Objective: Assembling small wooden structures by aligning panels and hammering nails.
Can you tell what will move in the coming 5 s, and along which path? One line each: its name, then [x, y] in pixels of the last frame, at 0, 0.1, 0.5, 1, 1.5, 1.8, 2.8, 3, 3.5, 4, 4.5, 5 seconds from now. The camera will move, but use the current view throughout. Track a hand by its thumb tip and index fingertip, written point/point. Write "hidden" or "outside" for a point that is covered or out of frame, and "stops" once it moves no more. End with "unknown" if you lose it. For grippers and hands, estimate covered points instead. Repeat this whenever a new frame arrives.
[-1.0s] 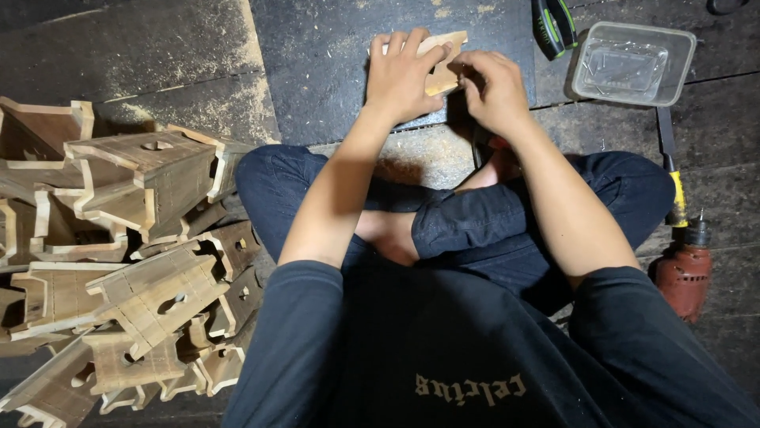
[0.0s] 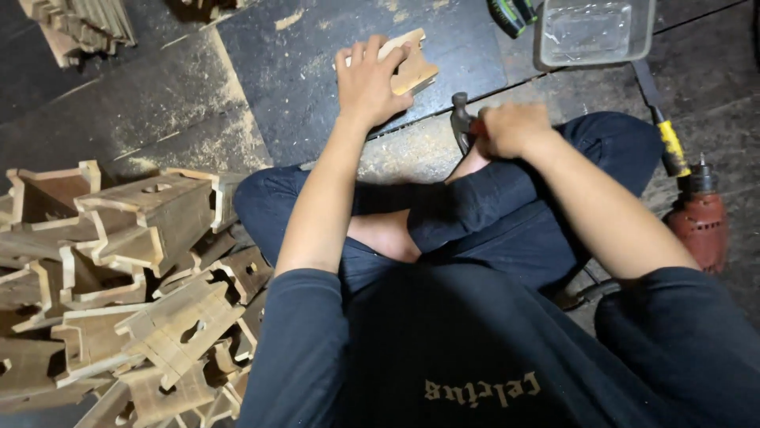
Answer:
small wooden structure with keyhole cutout: [395, 67] [396, 70] [392, 65] [394, 67] [388, 62] [390, 69] [390, 60] [389, 68] [345, 51] [386, 55] [398, 52] [396, 46]
claw hammer with red and black handle: [471, 124] [468, 128] [470, 75] [474, 59] [443, 86] [443, 93] [456, 91] [457, 104] [449, 132] [468, 131] stops
left hand: [404, 97]/[405, 50] [404, 96]/[404, 51] [404, 97]/[401, 50] [404, 98]/[402, 50] [406, 94]/[403, 45] [408, 92]/[402, 46] [406, 98]/[390, 33] [397, 105]/[392, 33] [392, 67]/[330, 34] [357, 71]/[332, 63] [353, 50]/[361, 55] [351, 40]/[358, 51]
right hand: [480, 145]/[492, 123] [488, 149]/[495, 136] [474, 114]/[469, 74] [471, 97]/[473, 59] [460, 111]/[461, 83] [456, 111]/[459, 85] [461, 127]/[459, 101] [466, 127]/[468, 104] [454, 160]/[454, 133] [572, 20]/[594, 11] [581, 20]/[585, 12] [573, 15]/[583, 14]

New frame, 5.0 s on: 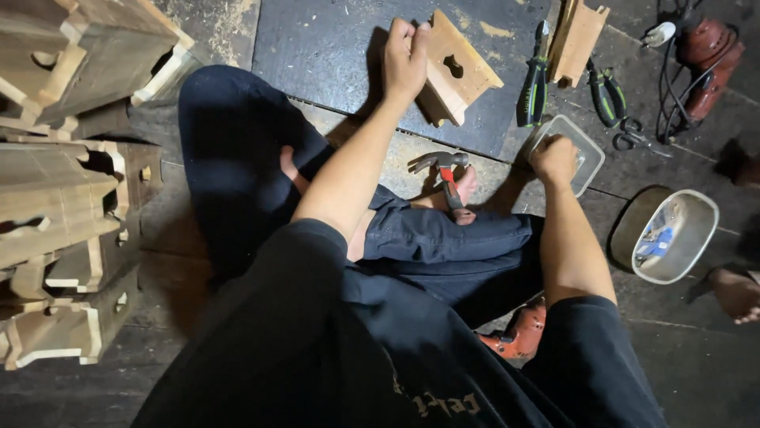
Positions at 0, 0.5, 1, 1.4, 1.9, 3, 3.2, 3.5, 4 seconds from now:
small wooden structure with keyhole cutout: [452, 69] [452, 72] [453, 73] [445, 69] [445, 68] [453, 86] stops
left hand: [424, 28]/[416, 42] [422, 33]/[415, 44] [423, 33]/[421, 41] [421, 30]/[417, 40] [421, 30]/[423, 30] [421, 47]/[415, 62] stops
right hand: [541, 148]/[544, 151] [571, 131]/[584, 115] [482, 107]/[477, 100] [463, 109]/[461, 85] [457, 106]/[450, 92] [559, 143]/[557, 137] [555, 142]/[559, 138] [568, 137]/[577, 128] [523, 111]/[525, 106]

